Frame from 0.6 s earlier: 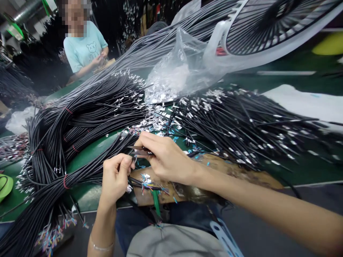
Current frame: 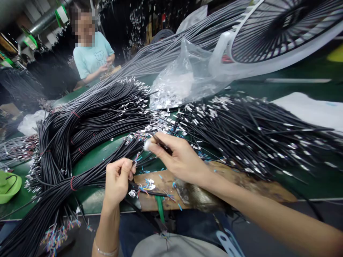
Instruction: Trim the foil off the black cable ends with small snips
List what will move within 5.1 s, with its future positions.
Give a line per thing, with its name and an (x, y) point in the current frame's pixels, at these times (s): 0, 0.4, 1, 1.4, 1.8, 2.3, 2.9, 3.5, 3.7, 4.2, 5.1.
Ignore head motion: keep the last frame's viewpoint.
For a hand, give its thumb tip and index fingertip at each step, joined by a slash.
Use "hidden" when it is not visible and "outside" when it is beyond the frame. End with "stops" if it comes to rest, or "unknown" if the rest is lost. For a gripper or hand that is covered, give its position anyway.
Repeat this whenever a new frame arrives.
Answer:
small dark snips: (162, 145) (156, 158) (149, 166) (154, 147) (157, 154) (152, 157) (159, 158) (159, 150) (159, 149) (162, 158) (159, 154)
left hand: (131, 157)/(132, 177) (130, 157)/(134, 169) (132, 158)/(132, 175) (133, 161)/(135, 173) (132, 160)/(130, 166) (134, 161)/(134, 167) (134, 160)/(132, 166) (134, 164)/(135, 168) (135, 165)/(136, 169) (130, 161)/(134, 167) (135, 164)/(135, 169)
right hand: (147, 143)/(152, 153) (142, 156)/(143, 163) (138, 163)/(143, 171) (136, 156)/(149, 164) (139, 153)/(140, 160) (146, 153)/(140, 157) (144, 156)/(140, 157) (143, 154)/(144, 162) (144, 157)/(146, 164) (147, 156)/(141, 161) (145, 158)/(149, 167)

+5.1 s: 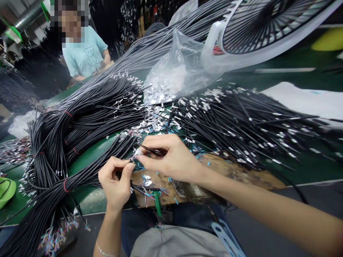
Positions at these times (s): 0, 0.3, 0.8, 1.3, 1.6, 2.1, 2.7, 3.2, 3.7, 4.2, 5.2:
small dark snips: (154, 151) (154, 153) (196, 112) (173, 131) (166, 135) (163, 131) (163, 132) (156, 136) (159, 134) (156, 139) (159, 150)
long black cable bundle with red tie: (65, 186) (66, 186) (68, 188) (69, 193) (68, 191) (64, 180) (67, 169) (65, 169) (64, 170) (59, 176) (79, 169)
left hand: (131, 162)/(132, 167) (130, 161)/(131, 167) (131, 164)/(133, 169) (109, 188)/(119, 175) (99, 183)/(101, 158) (99, 152)/(91, 161) (100, 143)/(99, 156) (104, 158)/(101, 148) (112, 152)/(113, 137) (109, 158)/(109, 152) (107, 152)/(102, 136)
right hand: (140, 155)/(145, 164) (139, 156)/(141, 164) (166, 121)/(168, 129) (154, 133)/(161, 142) (152, 138)/(148, 143) (154, 134)/(146, 133) (158, 135)/(153, 132) (157, 140)/(154, 137) (159, 137)/(156, 136) (158, 142)/(155, 139) (152, 154)/(154, 156)

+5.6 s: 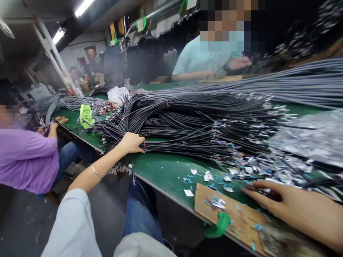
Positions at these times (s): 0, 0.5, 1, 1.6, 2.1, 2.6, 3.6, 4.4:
small dark snips: (264, 191) (250, 174) hidden hidden hidden hidden hidden hidden
long black cable bundle with red tie: (143, 145) (120, 83) (171, 89) stops
left hand: (145, 153)/(142, 142) (136, 85)/(124, 80) (217, 120)/(211, 114) (299, 172)/(295, 163) (317, 149)/(311, 154) (263, 177)/(258, 173) (274, 163)/(242, 164) (256, 141)/(253, 146)
right hand: (239, 187)/(243, 193) (246, 178)/(239, 169) outside outside outside (320, 153)/(326, 145) (256, 163)/(239, 148) (301, 123)/(294, 132)

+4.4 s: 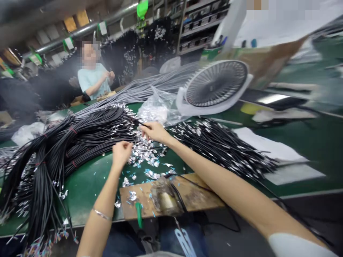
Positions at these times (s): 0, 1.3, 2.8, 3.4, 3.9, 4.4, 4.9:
few short black cable offcuts: (144, 125) hidden (174, 115) (226, 110) hidden hidden hidden
left hand: (130, 144)/(132, 146) (142, 153)/(143, 154) (136, 149)/(134, 150) (161, 149)/(160, 151) (129, 171)/(128, 163) (123, 164)/(121, 153) (117, 146)/(118, 139)
right hand: (135, 129)/(137, 132) (154, 136)/(155, 140) (174, 122)/(174, 124) (212, 111)/(218, 115) (184, 152)/(180, 150) (149, 140)/(148, 135) (139, 134)/(139, 129)

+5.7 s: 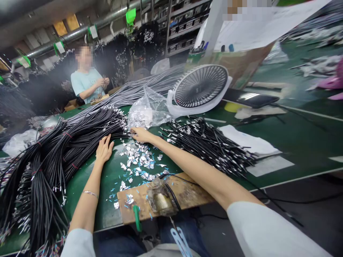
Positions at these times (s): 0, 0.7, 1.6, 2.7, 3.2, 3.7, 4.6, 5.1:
clear plastic bag of foil scraps: (147, 111) (147, 111) (147, 111) (147, 111) (147, 111) (147, 111) (163, 124) (165, 132)
heap of silver foil scraps: (138, 156) (142, 155) (136, 169) (135, 171) (135, 172) (138, 166) (128, 168) (128, 168)
left hand: (112, 142)/(110, 135) (134, 143)/(133, 138) (114, 190)/(108, 174) (111, 206)/(108, 198) (118, 175)/(111, 164) (149, 171)/(142, 158) (163, 121)/(162, 127) (136, 144)/(135, 136)
right hand: (129, 137)/(128, 133) (151, 144)/(150, 139) (135, 160)/(130, 156) (138, 175)/(134, 171) (145, 174)/(136, 163) (163, 123)/(163, 113) (147, 152)/(147, 146) (142, 170)/(137, 153)

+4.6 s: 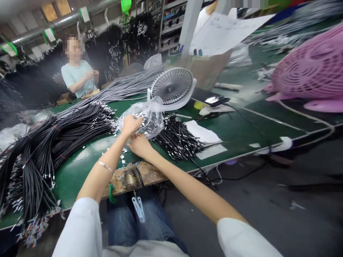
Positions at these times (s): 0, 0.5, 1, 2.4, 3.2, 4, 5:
clear plastic bag of foil scraps: (142, 119) (141, 126) stops
heap of silver foil scraps: (123, 153) (123, 153) (123, 153) (109, 161) (84, 178) (89, 211) (83, 214)
left hand: (139, 117)/(139, 122) (114, 136)/(115, 130) (93, 160)/(86, 152) (108, 168)/(101, 155) (102, 202)/(108, 197) (94, 195)/(100, 189) (84, 195)/(92, 190)
right hand: (126, 143)/(126, 138) (122, 158)/(119, 144) (103, 149)/(100, 144) (115, 172)/(109, 150) (80, 186)/(73, 175) unknown

